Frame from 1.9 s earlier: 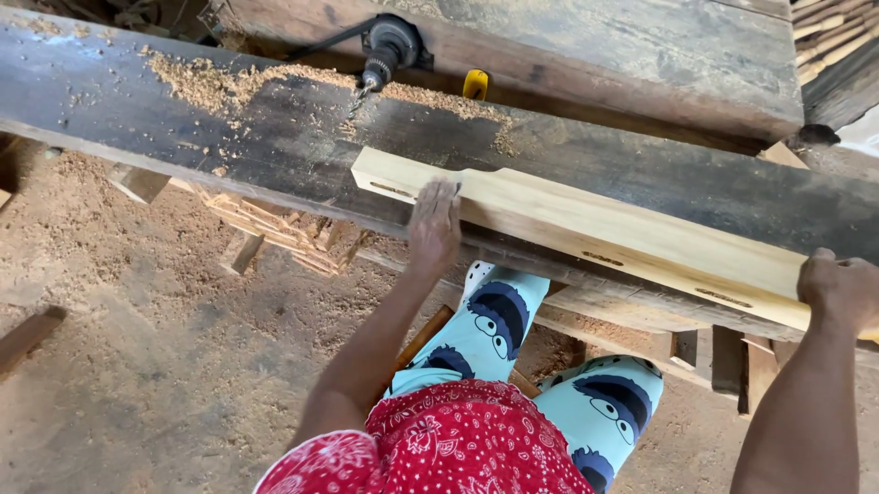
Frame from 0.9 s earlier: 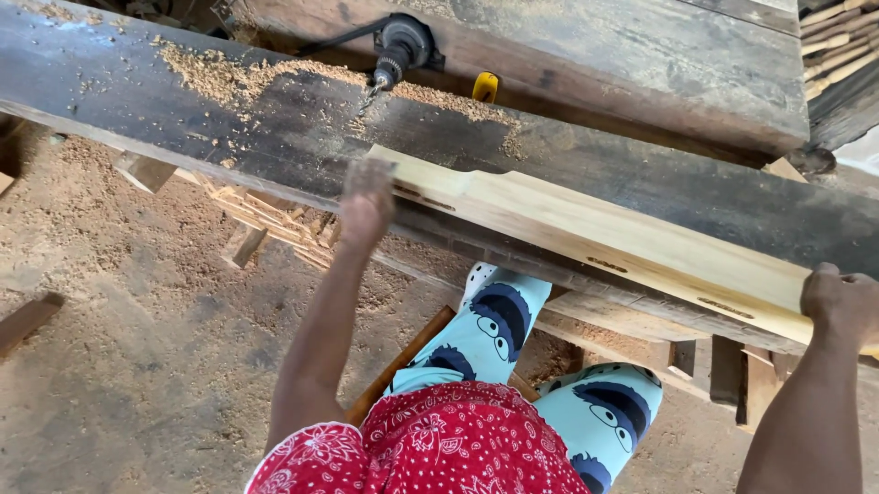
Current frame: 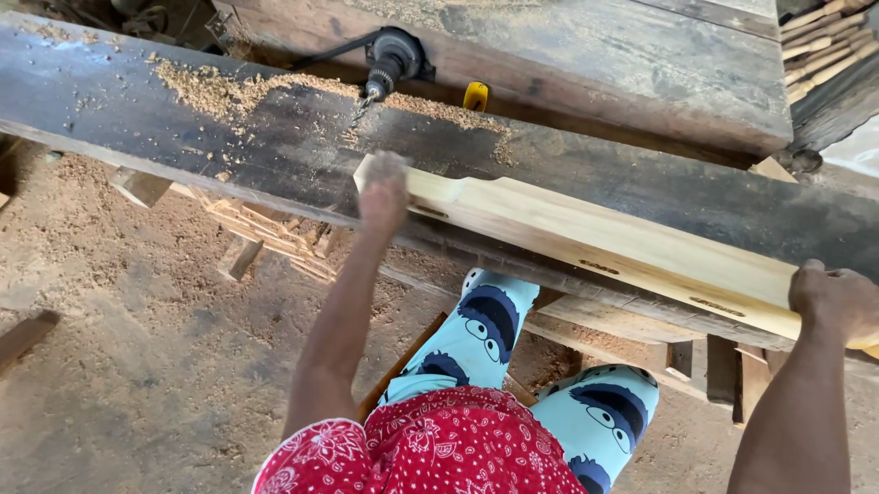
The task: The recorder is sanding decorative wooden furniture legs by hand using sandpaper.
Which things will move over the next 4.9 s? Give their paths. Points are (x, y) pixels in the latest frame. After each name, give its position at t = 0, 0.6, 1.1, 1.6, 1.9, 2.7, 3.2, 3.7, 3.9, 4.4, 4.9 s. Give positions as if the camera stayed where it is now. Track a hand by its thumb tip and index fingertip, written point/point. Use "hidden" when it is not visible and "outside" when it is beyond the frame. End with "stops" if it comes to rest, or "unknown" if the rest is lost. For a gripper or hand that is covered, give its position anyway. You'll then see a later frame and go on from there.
folded piece of sandpaper: (401, 162) (459, 194) (459, 197) (467, 189) (477, 172) (475, 167) (474, 167) (404, 157) (379, 153) (478, 172) (455, 184)
left hand: (402, 176)/(405, 157) (458, 207)/(454, 189) (458, 208)/(454, 189) (467, 201)/(461, 182) (472, 188)/(473, 170) (474, 178)/(469, 167) (473, 177)/(469, 165) (404, 168)/(405, 166) (381, 159)/(375, 146) (469, 178)/(469, 170) (444, 192)/(446, 181)

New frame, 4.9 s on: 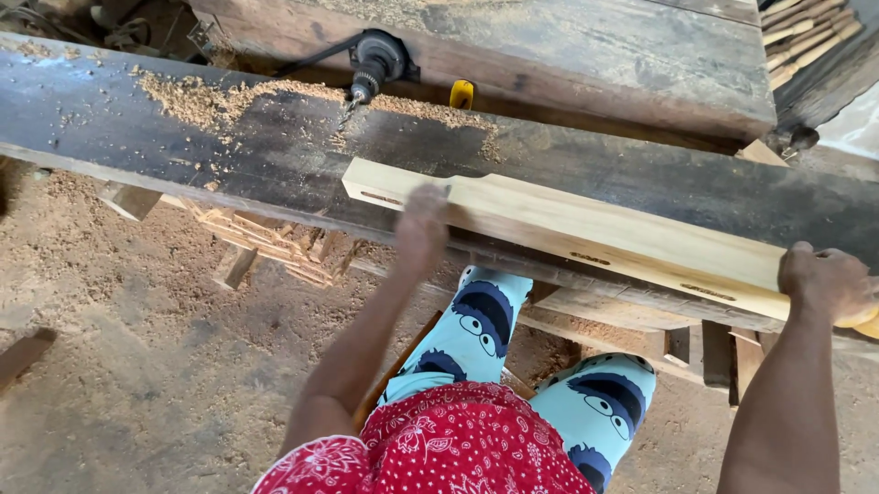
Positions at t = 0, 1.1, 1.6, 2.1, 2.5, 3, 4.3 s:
folded piece of sandpaper: (445, 191) (447, 201) (450, 191) (466, 176) (455, 193) (449, 199) (466, 175)
left hand: (434, 199)/(436, 187) (435, 208)/(434, 188) (437, 199)/(435, 183) (464, 185)/(460, 171) (455, 202)/(452, 184) (448, 208)/(447, 193) (465, 184)/(459, 169)

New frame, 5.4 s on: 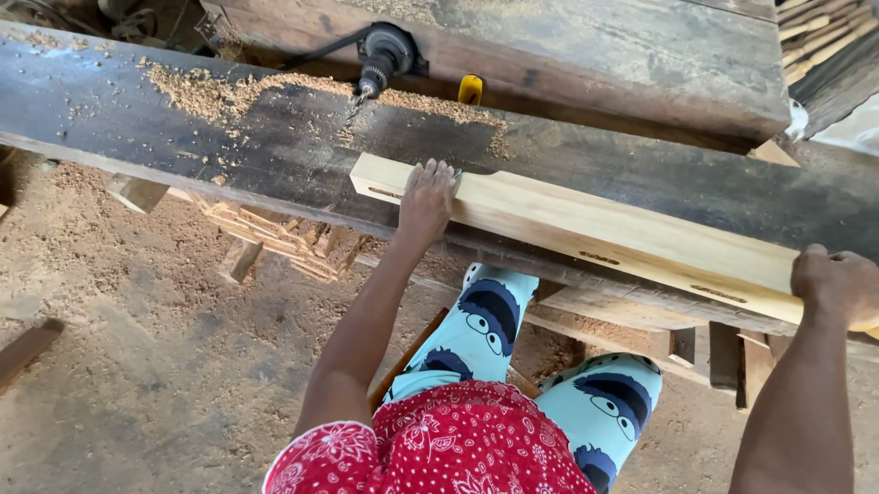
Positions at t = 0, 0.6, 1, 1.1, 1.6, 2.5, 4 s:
folded piece of sandpaper: (455, 176) (447, 169) (398, 172) (381, 159) (461, 189) (450, 187) (358, 155)
left hand: (442, 188)/(447, 169) (434, 184)/(440, 162) (384, 185)/(392, 165) (377, 173)/(377, 154) (455, 201)/(454, 183) (433, 192)/(441, 181) (360, 163)/(358, 149)
right hand: (820, 253)/(812, 274) (814, 255)/(813, 281) (809, 249)/(813, 272) (810, 250)/(813, 273) (817, 260)/(809, 282) (822, 256)/(813, 278) (831, 266)/(824, 269)

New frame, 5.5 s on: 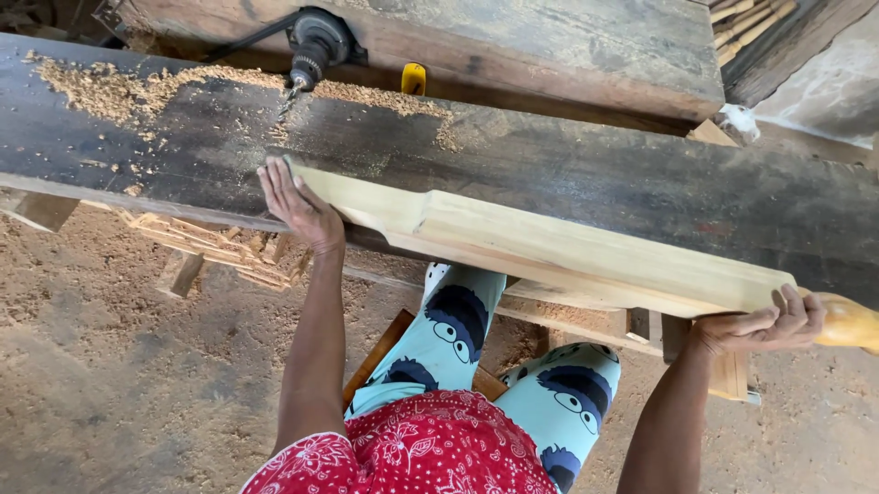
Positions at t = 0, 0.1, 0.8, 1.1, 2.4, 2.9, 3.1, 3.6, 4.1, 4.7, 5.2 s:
pale wooden furniture leg: (591, 258) (594, 256) (577, 238) (571, 235) (579, 231) (580, 225) (580, 227) (581, 226) stops
folded piece of sandpaper: (288, 165) (298, 164) (326, 169) (399, 189) (417, 202) (433, 206) (442, 177) (433, 203) (442, 188) (453, 167) (454, 164)
left hand: (293, 172)/(279, 156) (302, 168)/(290, 154) (323, 176)/(312, 150) (395, 200)/(400, 180) (406, 206)/(408, 183) (433, 223)/(428, 198) (440, 187)/(438, 167) (430, 220)/(429, 198) (441, 202)/(435, 180) (454, 180)/(447, 164) (457, 173)/(448, 159)
right hand: (780, 308)/(777, 289) (780, 301)/(776, 283) (733, 229)/(759, 241) (728, 226)/(746, 234) stops

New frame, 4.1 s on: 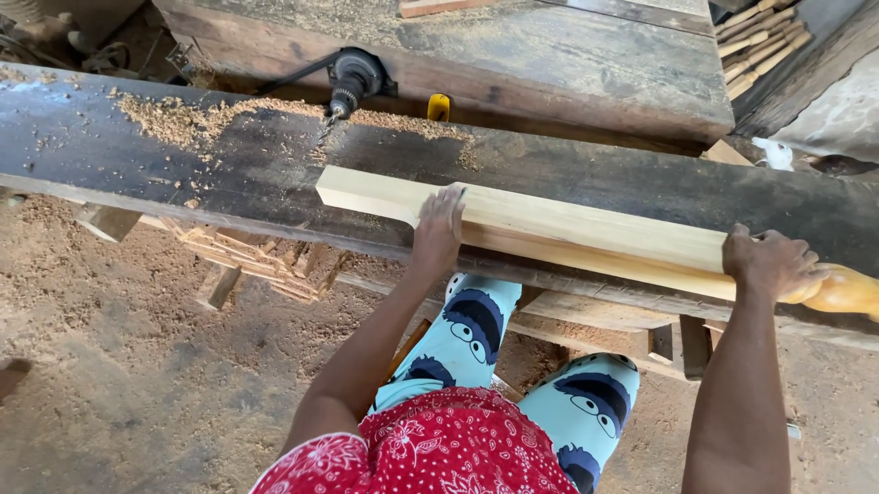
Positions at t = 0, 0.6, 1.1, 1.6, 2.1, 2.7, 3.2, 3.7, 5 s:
folded piece of sandpaper: (460, 193) (470, 174) (471, 172) (467, 191) (464, 199) (473, 177) stops
left hand: (458, 206)/(454, 187) (470, 185)/(465, 172) (474, 180)/(466, 169) (469, 201)/(462, 183) (465, 213)/(462, 193) (477, 184)/(470, 165) stops

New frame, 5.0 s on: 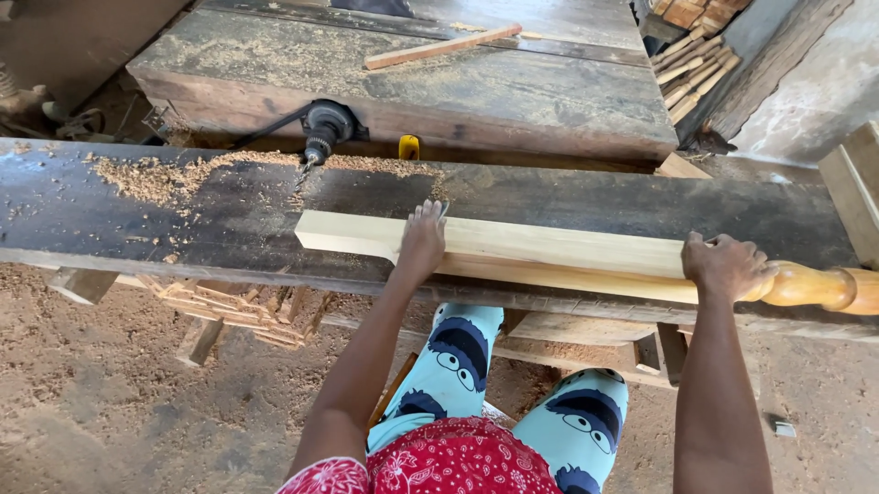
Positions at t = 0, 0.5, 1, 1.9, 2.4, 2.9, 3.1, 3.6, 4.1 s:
folded piece of sandpaper: (442, 210) (433, 238) (436, 234) (433, 236) (426, 239) (413, 229) (411, 232) (406, 243) (413, 240)
left hand: (442, 217)/(435, 202) (434, 246)/(425, 226) (437, 244)/(426, 224) (435, 244)/(425, 225) (428, 247)/(426, 228) (415, 233)/(415, 228) (413, 233)/(414, 232) (408, 247)/(408, 240) (415, 244)/(414, 234)

